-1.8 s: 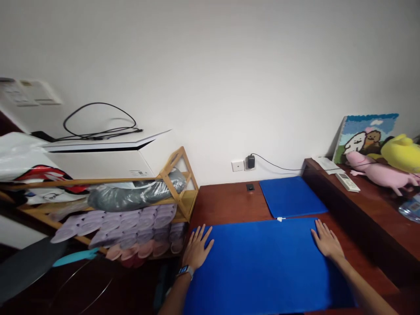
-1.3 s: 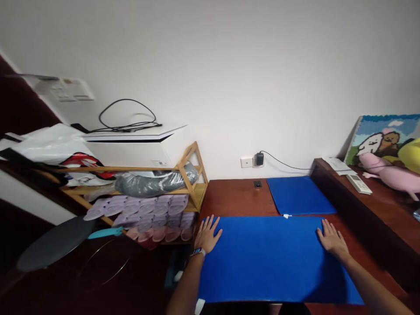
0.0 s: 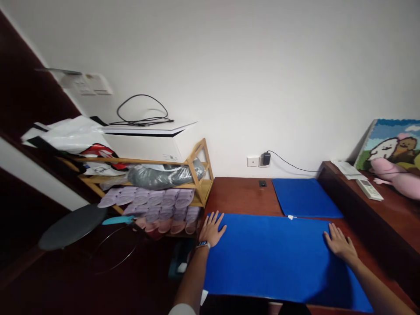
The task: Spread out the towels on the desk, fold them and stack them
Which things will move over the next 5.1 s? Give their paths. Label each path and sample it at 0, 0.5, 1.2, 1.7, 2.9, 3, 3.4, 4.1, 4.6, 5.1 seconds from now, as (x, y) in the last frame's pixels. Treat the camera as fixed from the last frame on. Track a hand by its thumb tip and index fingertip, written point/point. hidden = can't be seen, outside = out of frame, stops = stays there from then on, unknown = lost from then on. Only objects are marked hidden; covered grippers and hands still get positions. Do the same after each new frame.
blue towel: (276, 258) (279, 259) (274, 253) (275, 256) (265, 249) (262, 246) (261, 245) (253, 260) (231, 261) (228, 265)
left hand: (224, 226)/(223, 213) (225, 226)/(223, 213) (224, 226)/(224, 215) (212, 296)/(213, 272) (365, 309)/(355, 302) unknown
right hand: (325, 232)/(326, 222) (256, 232)/(256, 220) (324, 232)/(327, 224) (303, 279)/(299, 258) (331, 223)/(330, 221) (332, 223)/(329, 222) (329, 221)/(329, 224) (278, 199)/(274, 201) (210, 223)/(206, 220) (207, 223)/(205, 222)

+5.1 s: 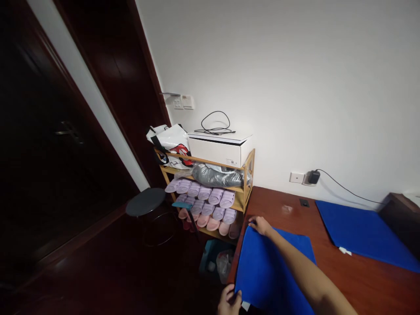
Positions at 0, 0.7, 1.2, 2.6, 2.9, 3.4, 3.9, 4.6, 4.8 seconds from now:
blue towel: (272, 273) (301, 292) outside (307, 265) (302, 261) (305, 258) stops
left hand: (239, 286)/(235, 285) (258, 273)/(250, 268) (299, 268)/(283, 252) (287, 269)/(287, 256) (285, 272)/(284, 254) (294, 292)/(300, 276) (300, 293)/(305, 276) (305, 292)/(306, 273) (282, 283)/(280, 264)
right hand: (250, 224)/(248, 223) (365, 251)/(351, 243) outside (327, 287)/(322, 271) (325, 287)/(322, 267) (325, 305)/(322, 282) (315, 292)/(313, 271) (312, 294)/(310, 273) (331, 301)/(330, 280)

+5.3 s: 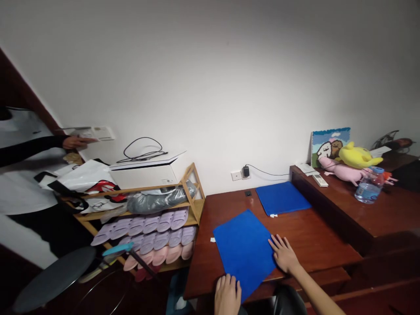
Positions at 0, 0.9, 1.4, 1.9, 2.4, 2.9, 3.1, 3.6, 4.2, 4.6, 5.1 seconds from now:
left hand: (234, 281)/(236, 280) (253, 261)/(253, 247) (252, 243)/(251, 234) (240, 231)/(239, 223) (223, 233)/(221, 224) (260, 229)/(258, 220) (232, 230)/(229, 223) (227, 231)/(226, 223) (233, 229)/(230, 221) (223, 232)/(221, 223) (230, 231)/(229, 222)
right hand: (274, 252)/(268, 240) (266, 245)/(269, 235) (266, 231)/(266, 223) (265, 231)/(267, 223) (264, 227)/(264, 219) (263, 226)/(263, 217) (263, 226)/(264, 217) (263, 226)/(264, 218) (264, 225)/(265, 217) (264, 226)/(266, 218) (265, 236)/(267, 227)

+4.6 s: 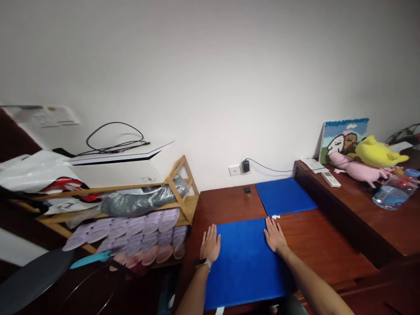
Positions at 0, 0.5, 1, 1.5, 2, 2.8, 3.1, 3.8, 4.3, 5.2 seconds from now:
left hand: (219, 235)/(217, 225) (227, 235)/(225, 224) (237, 250)/(233, 237) (225, 251)/(220, 238) (273, 265)/(271, 248) (222, 269)/(219, 253) (273, 284)/(271, 261) (217, 282)/(214, 265) (220, 278)/(219, 260) (213, 265)/(214, 254)
right hand: (266, 229)/(267, 219) (267, 242)/(269, 230) (267, 243)/(268, 230) (270, 256)/(270, 241) (271, 258)/(269, 243) (274, 272)/(275, 255) (276, 274)/(273, 256) (275, 268)/(274, 252) (269, 245)/(269, 233) (274, 249)/(270, 237)

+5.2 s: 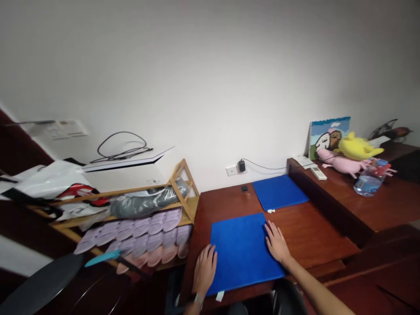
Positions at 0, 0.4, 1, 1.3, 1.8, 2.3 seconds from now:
blue towel: (243, 251) (242, 253) (274, 282) (300, 257) (282, 174) (278, 189)
right hand: (269, 239)/(266, 229) (284, 281)/(276, 278) (340, 259)/(318, 246) (330, 212)/(322, 210) (308, 165)/(305, 163) (303, 200)/(298, 195)

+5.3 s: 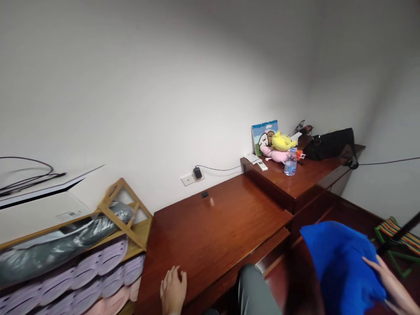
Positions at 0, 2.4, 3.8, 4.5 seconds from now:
bundle of folded towels: hidden (281, 252) (182, 208) (182, 208)
blue towel: hidden (283, 263) (182, 216) (194, 264)
left hand: (180, 273)/(179, 266) (180, 277)/(180, 267) (182, 298)/(185, 280) (190, 288)/(192, 282)
right hand: (361, 256)/(360, 247) (282, 261)/(273, 244) (185, 218)/(183, 219) (201, 291)/(195, 292)

